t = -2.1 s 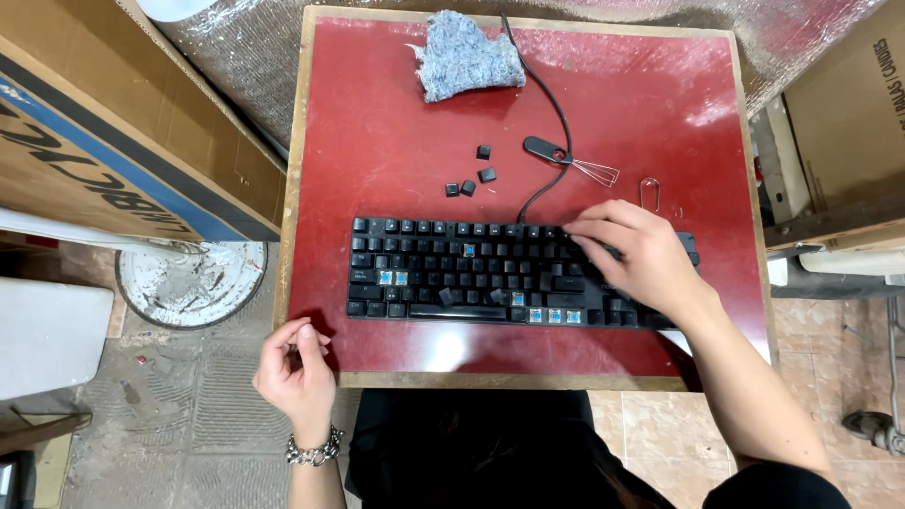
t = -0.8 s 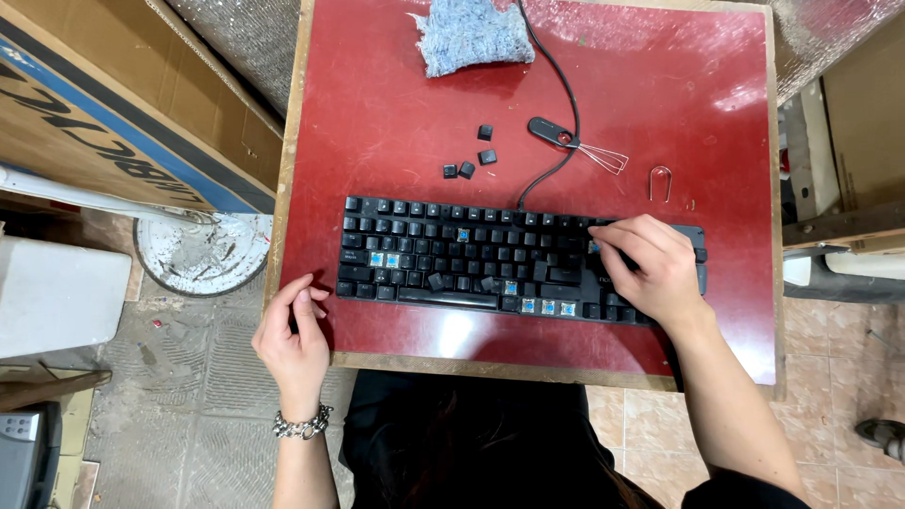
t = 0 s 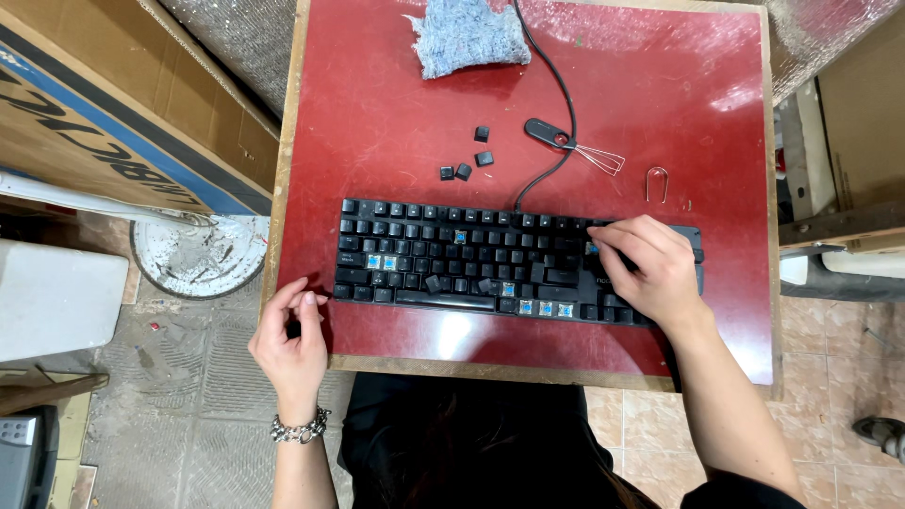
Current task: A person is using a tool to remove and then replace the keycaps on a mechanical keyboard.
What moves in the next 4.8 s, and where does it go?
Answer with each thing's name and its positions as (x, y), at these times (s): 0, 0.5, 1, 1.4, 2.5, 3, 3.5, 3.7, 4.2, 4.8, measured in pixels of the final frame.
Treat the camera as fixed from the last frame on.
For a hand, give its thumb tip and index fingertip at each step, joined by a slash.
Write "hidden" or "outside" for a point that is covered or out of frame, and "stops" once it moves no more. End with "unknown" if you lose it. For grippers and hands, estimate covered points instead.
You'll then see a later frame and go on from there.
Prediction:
black keycap: (486, 286) (486, 286) (486, 286) (486, 286) (478, 281) (598, 247) stops
left hand: (302, 292)/(306, 280) (301, 293)/(304, 279) (291, 299)/(282, 286) (268, 309)/(258, 294) (278, 308)/(266, 294) (278, 306)/(265, 292) (276, 303)/(264, 288) (278, 302)/(267, 289) (281, 299)/(270, 286) (270, 300)/(260, 289)
right hand: (596, 234)/(588, 235) (597, 233)/(590, 234) (645, 214)/(638, 217) (667, 212)/(661, 212) (471, 292)/(474, 280) (601, 257)/(603, 240) (599, 256)/(595, 246) (600, 257)/(597, 245) (608, 259)/(595, 247) (659, 233)/(645, 235)

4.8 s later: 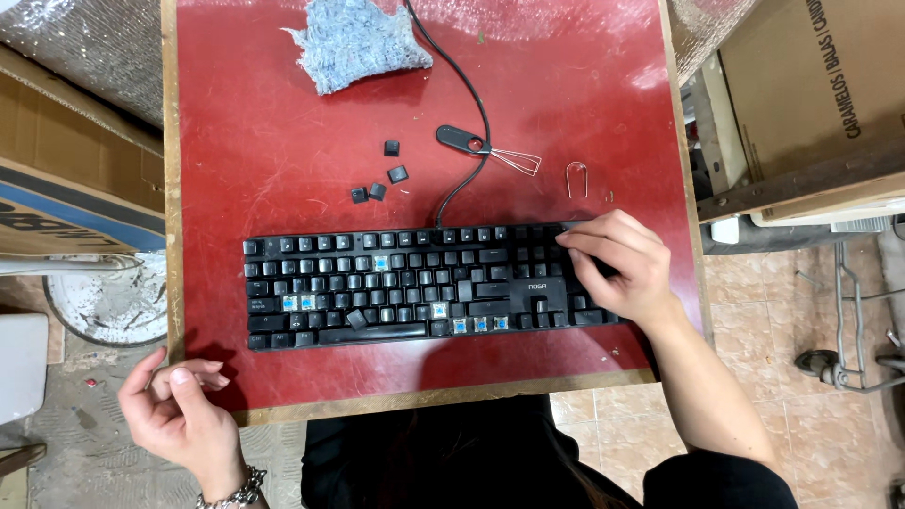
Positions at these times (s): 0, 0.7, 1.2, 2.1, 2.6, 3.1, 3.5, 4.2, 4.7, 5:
black keycap: (464, 290) (464, 290) (464, 290) (458, 297) (500, 316) (502, 327) stops
left hand: (175, 367)/(162, 355) (169, 371)/(193, 374) (160, 376)/(132, 371) (166, 376)/(145, 374) (169, 375)/(148, 374) (171, 373)/(150, 373) (174, 372)/(151, 370) (174, 372)/(151, 365) (168, 378)/(151, 367) (167, 386)/(190, 395)
right hand: (575, 240)/(562, 243) (583, 232)/(573, 237) (578, 232)/(568, 236) (466, 320)/(457, 306) (497, 334)/(495, 326) (506, 340)/(501, 335) (507, 335)/(501, 331) (508, 339)/(500, 329) (430, 199)/(422, 189) (400, 187)/(387, 175)

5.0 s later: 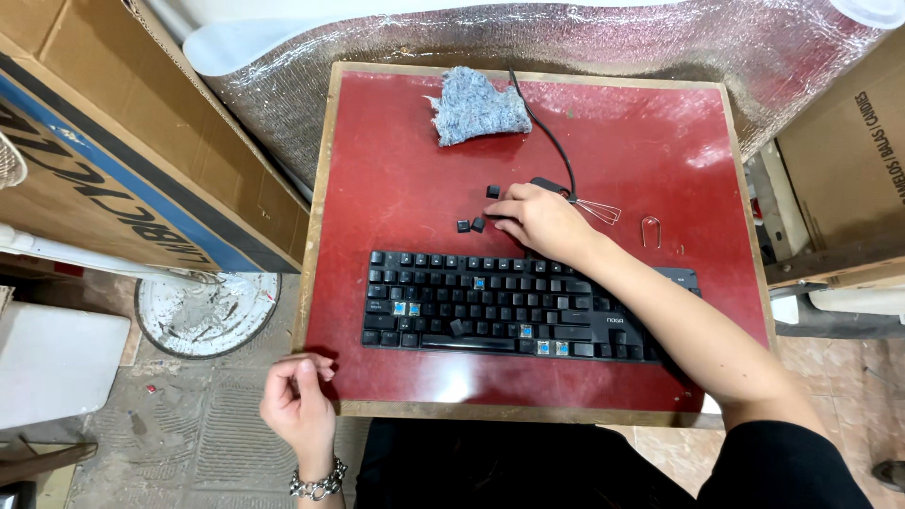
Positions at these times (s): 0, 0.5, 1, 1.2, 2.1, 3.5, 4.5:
black keycap: (495, 215) (495, 212) (494, 215) (492, 217) (597, 335) (550, 350) (548, 350)
left hand: (300, 359)/(315, 371) (287, 368)/(318, 379) (300, 378)/(334, 376) outside/(455, 503) (372, 503)/outside (393, 443)/(411, 440) (394, 439)/(410, 440)
right hand: (498, 222)/(489, 212) (508, 218)/(502, 208) (499, 224)/(488, 215) (487, 224)/(487, 214) (595, 342)/(599, 337) (552, 361)/(548, 352) (547, 354)/(550, 356)

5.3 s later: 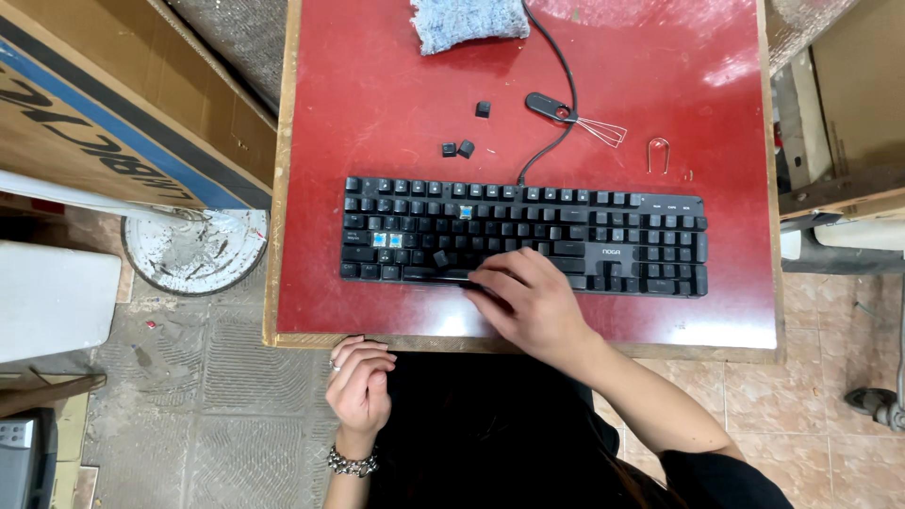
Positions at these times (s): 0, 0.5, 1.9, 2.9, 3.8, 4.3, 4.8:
black keycap: (441, 259) (443, 262) (562, 280) stops
right hand: (468, 289)/(474, 274) (438, 266)/(450, 261) (558, 286)/(559, 287) stops

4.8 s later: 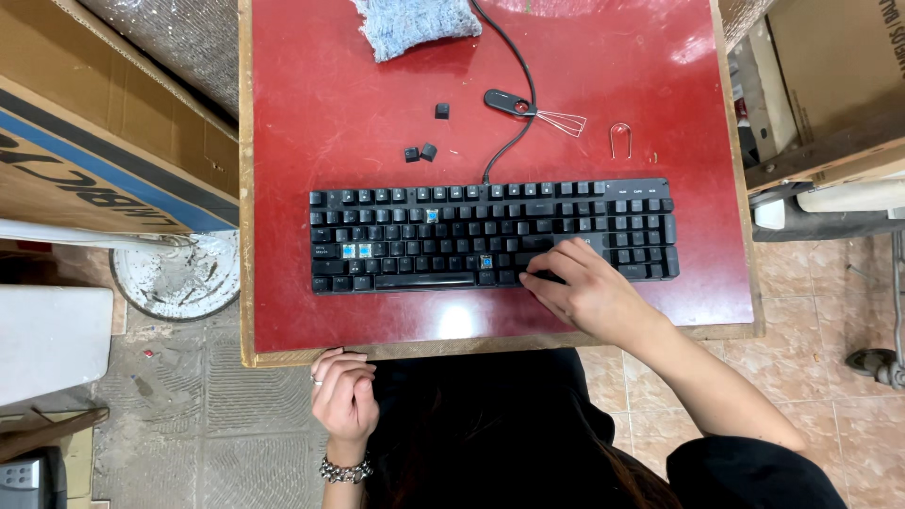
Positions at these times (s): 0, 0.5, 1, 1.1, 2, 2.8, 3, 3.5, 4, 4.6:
left hand: (362, 378)/(374, 379) (514, 324)/(517, 289) (505, 313)/(510, 284) (506, 313)/(511, 285) (520, 315)/(521, 296) (521, 313)/(516, 304) (522, 316)/(515, 307) (525, 318)/(522, 301) (520, 305)/(519, 296) (525, 280)/(531, 271)
right hand: (530, 283)/(524, 279) (525, 284)/(524, 282) (525, 282)/(527, 282) (524, 281)/(526, 281) (529, 278)/(527, 280) (525, 278)/(526, 282) (526, 280)/(526, 280) (528, 278)/(526, 279) (528, 281)/(525, 281) (560, 293)/(559, 295)

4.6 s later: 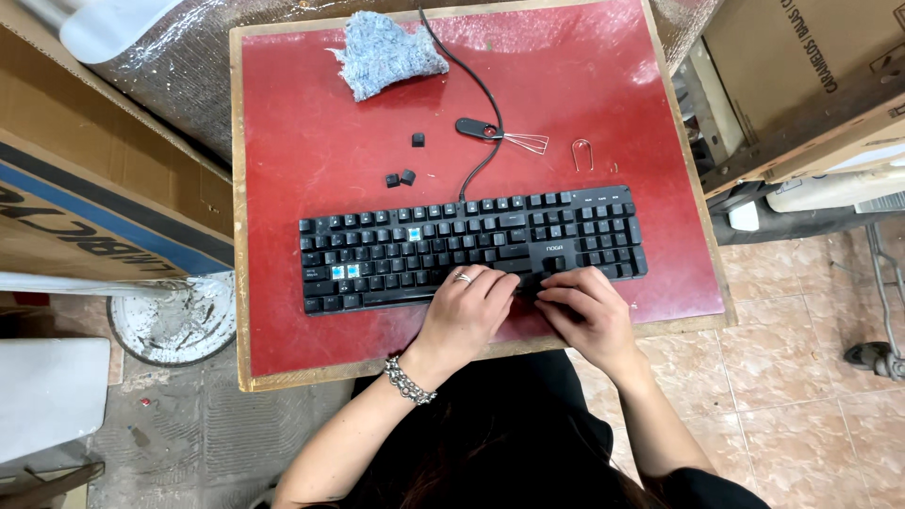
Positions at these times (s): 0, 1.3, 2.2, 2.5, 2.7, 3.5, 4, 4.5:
wire keycap puller with black handle: (496, 134) (492, 138) (534, 253) (527, 253) (531, 256) (555, 161) (518, 136) (515, 144)
black keycap: (518, 288) hidden hidden hidden hidden (458, 300) stops
left hand: (508, 288)/(512, 279) (456, 313)/(454, 308) (482, 304)/(474, 283) (475, 307)/(472, 290) (466, 311)/(464, 298) (351, 235)/(344, 213) (222, 126)/(220, 106) (225, 143)/(183, 116)
right hand: (541, 297)/(540, 298) (515, 148)/(505, 140) (517, 233)/(515, 276) (507, 236)/(517, 279) (518, 235)/(527, 280) (548, 172)/(539, 164) (529, 167)/(519, 162) (410, 185)/(399, 184)

